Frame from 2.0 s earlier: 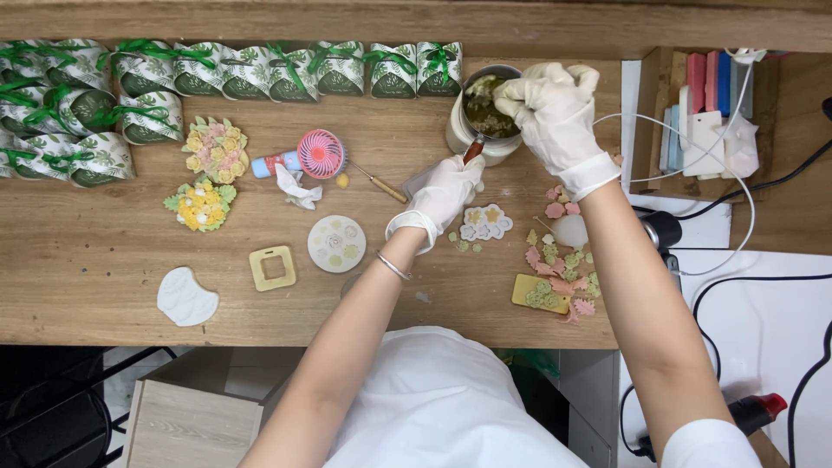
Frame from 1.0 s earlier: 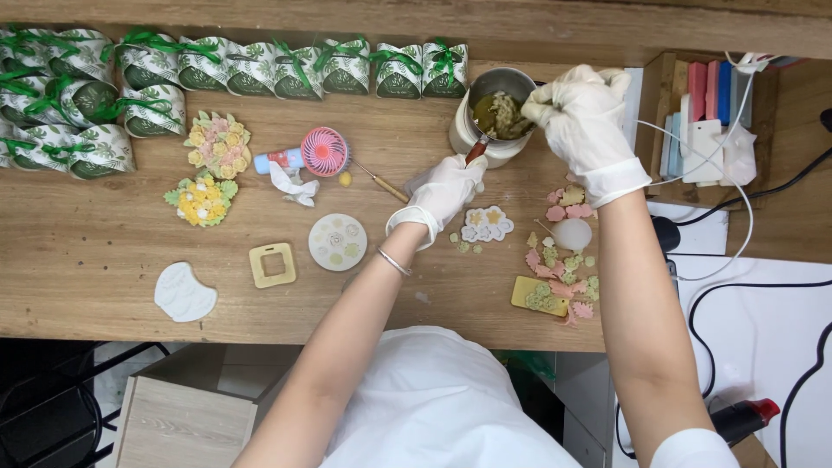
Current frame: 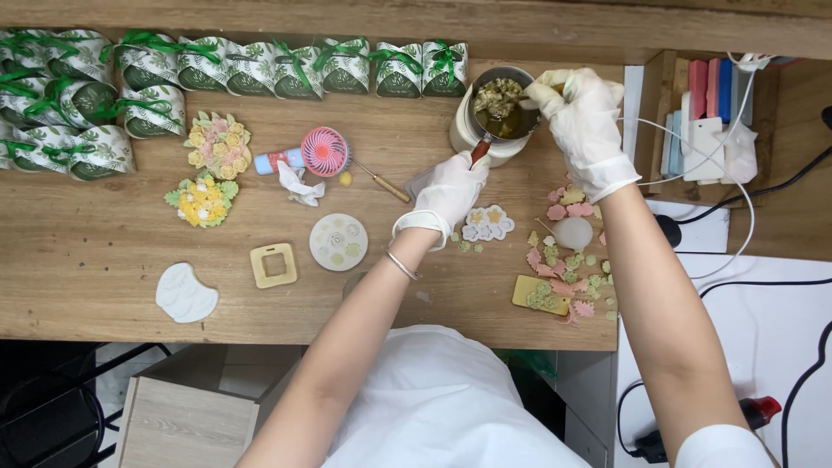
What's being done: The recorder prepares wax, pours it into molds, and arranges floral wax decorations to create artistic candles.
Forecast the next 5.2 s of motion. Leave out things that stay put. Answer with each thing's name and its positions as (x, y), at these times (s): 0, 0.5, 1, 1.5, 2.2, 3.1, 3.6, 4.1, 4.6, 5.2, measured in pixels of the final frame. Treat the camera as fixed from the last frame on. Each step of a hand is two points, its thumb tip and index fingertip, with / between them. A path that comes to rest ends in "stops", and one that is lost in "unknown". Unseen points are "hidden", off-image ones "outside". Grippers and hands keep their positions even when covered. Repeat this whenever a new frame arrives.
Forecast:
metal stirring spoon: (517, 99) hidden hidden hidden (541, 85) (542, 130) (526, 114) (517, 107) (527, 122) (464, 171)
left hand: (486, 158)/(475, 173) (488, 160)/(480, 178) (488, 159)/(479, 177) (486, 160)/(480, 178) (487, 164)/(478, 164) (491, 161)/(481, 171) (488, 162)/(477, 171) (486, 164)/(474, 170) (458, 167)/(448, 173) (376, 324)/(332, 256)
right hand: (529, 90)/(526, 95) (520, 88)/(525, 89) (517, 85)/(524, 88) (529, 83)/(526, 88) (555, 81)/(554, 89) (563, 130)/(558, 141) (537, 107)/(537, 104) (521, 119)/(525, 121) (535, 122)/(539, 99) (469, 230)/(472, 216)

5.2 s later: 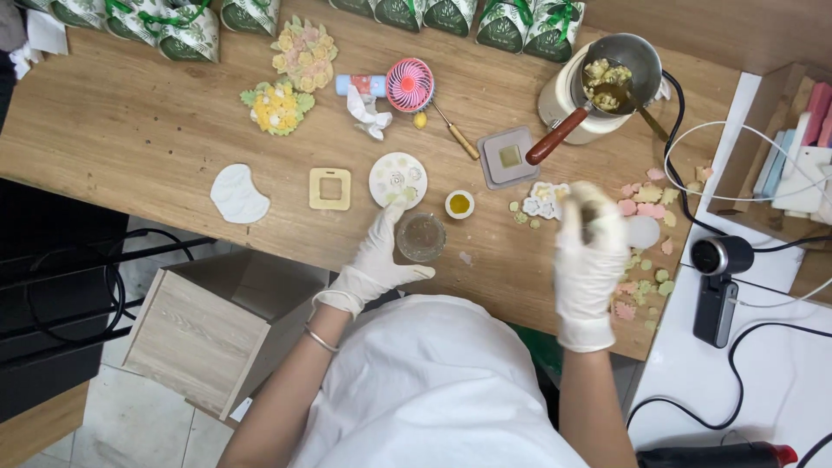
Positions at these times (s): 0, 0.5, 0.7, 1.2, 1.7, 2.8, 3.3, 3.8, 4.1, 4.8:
ribbed clear glass cup: (421, 237) (421, 237) (421, 237) (421, 237) (433, 243) outside outside outside outside hidden
left hand: (431, 272)/(404, 195) (427, 267)/(407, 200) (408, 288)/(384, 207) (396, 290)/(374, 206) (361, 278)/(362, 220) (430, 229)/(435, 228) unknown
right hand: (565, 200)/(573, 185) (432, 200)/(438, 199) (597, 68)/(587, 84) (552, 145)/(589, 81) (412, 261)/(445, 202) outside outside outside outside (618, 316)/(610, 304)

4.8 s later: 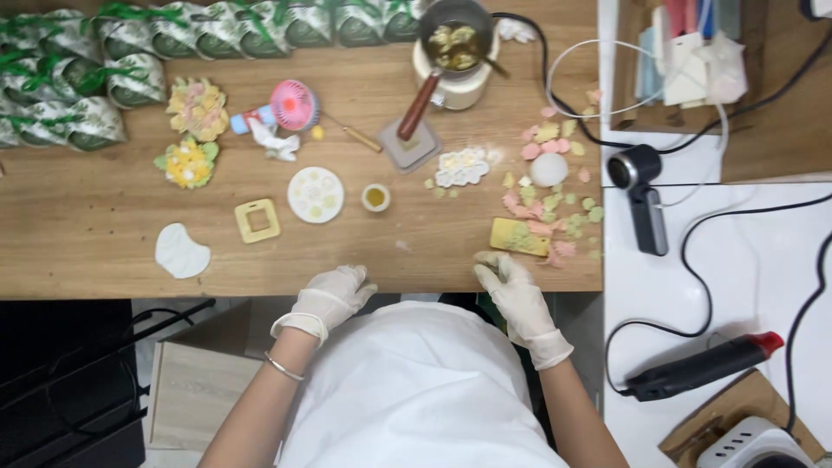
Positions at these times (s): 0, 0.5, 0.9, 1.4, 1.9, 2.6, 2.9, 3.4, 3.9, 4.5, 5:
left hand: (372, 287)/(359, 284) (346, 271)/(335, 270) (337, 266)/(321, 273) (334, 264)/(318, 272) stops
right hand: (478, 268)/(474, 259) (418, 254)/(423, 255) (411, 252)/(421, 250) (393, 244)/(406, 244) (415, 251)/(423, 249) (415, 251)/(423, 249) (401, 243)/(411, 242) (413, 240)/(423, 240) (414, 251)/(422, 249) (418, 256)/(424, 254) (410, 248)/(419, 248)

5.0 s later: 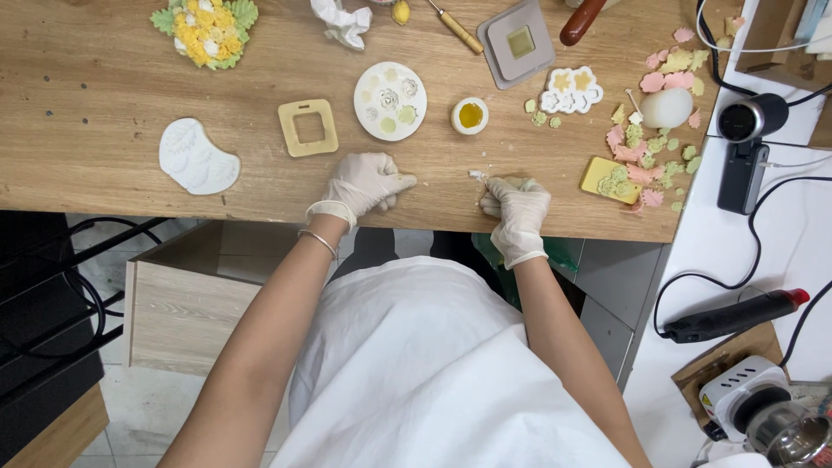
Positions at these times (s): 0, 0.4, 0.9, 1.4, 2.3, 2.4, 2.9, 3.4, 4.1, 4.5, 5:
left hand: (414, 180)/(394, 190) (414, 180)/(395, 189) (414, 181)/(396, 190) (414, 179)/(395, 190) (412, 177)/(397, 188) (412, 177)/(395, 188) (458, 175)/(464, 160) (462, 173)/(468, 166) outside outside outside
right hand: (488, 180)/(499, 182) (484, 172)/(493, 174) (482, 184)/(490, 187) (475, 175)/(488, 179) (477, 173)/(487, 175) (475, 170)/(487, 175) (483, 168)/(490, 163) (475, 168)/(475, 163) outside outside outside

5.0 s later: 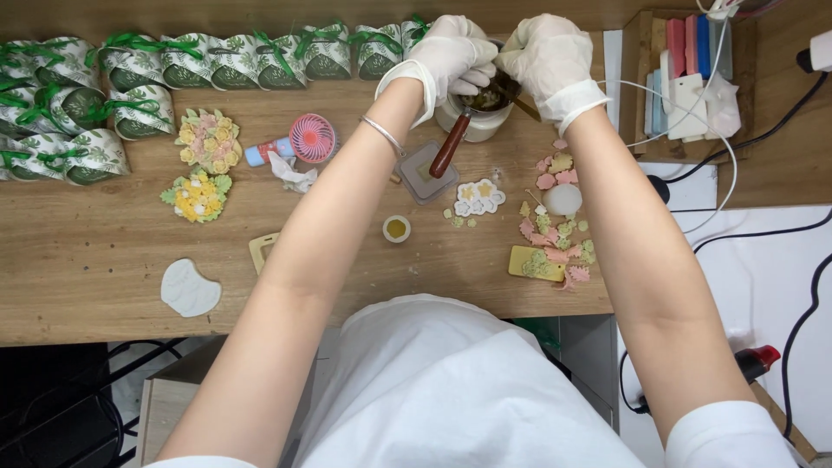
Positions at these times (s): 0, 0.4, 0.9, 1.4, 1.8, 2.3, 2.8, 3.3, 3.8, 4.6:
left hand: (493, 52)/(494, 54) (480, 69)/(492, 61) (390, 229)/(386, 223) (388, 268)/(375, 280) (391, 267)/(379, 277) stops
right hand: (499, 59)/(510, 52) (511, 71)/(521, 59) (455, 246)/(462, 243) (452, 244)/(462, 244) (448, 242)/(459, 241) (446, 239)/(455, 238) (431, 249)/(443, 246) (426, 250)/(437, 248) (430, 254)/(439, 252) (431, 265)/(439, 256)

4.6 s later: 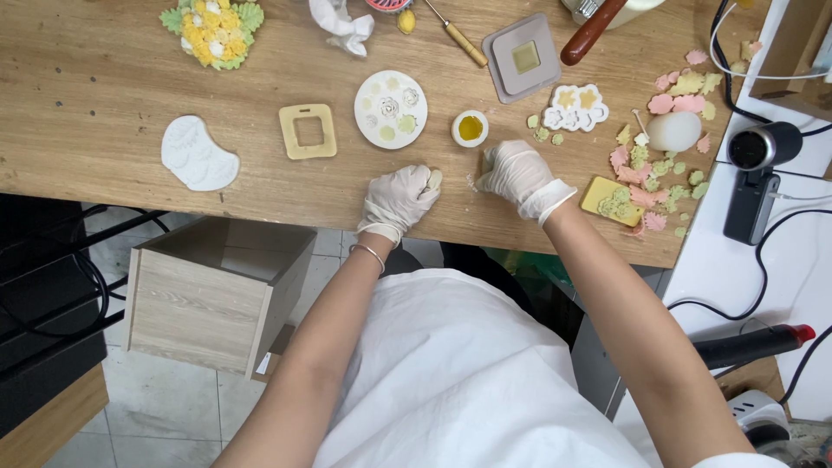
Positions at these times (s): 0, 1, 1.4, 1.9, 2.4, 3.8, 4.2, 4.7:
right hand: (482, 185)/(494, 175) (491, 182)/(498, 175) (486, 192)/(489, 182) (467, 209)/(478, 204) (483, 204)/(493, 207) (488, 187)/(502, 187) (492, 160)/(504, 158) (485, 166)/(496, 161)

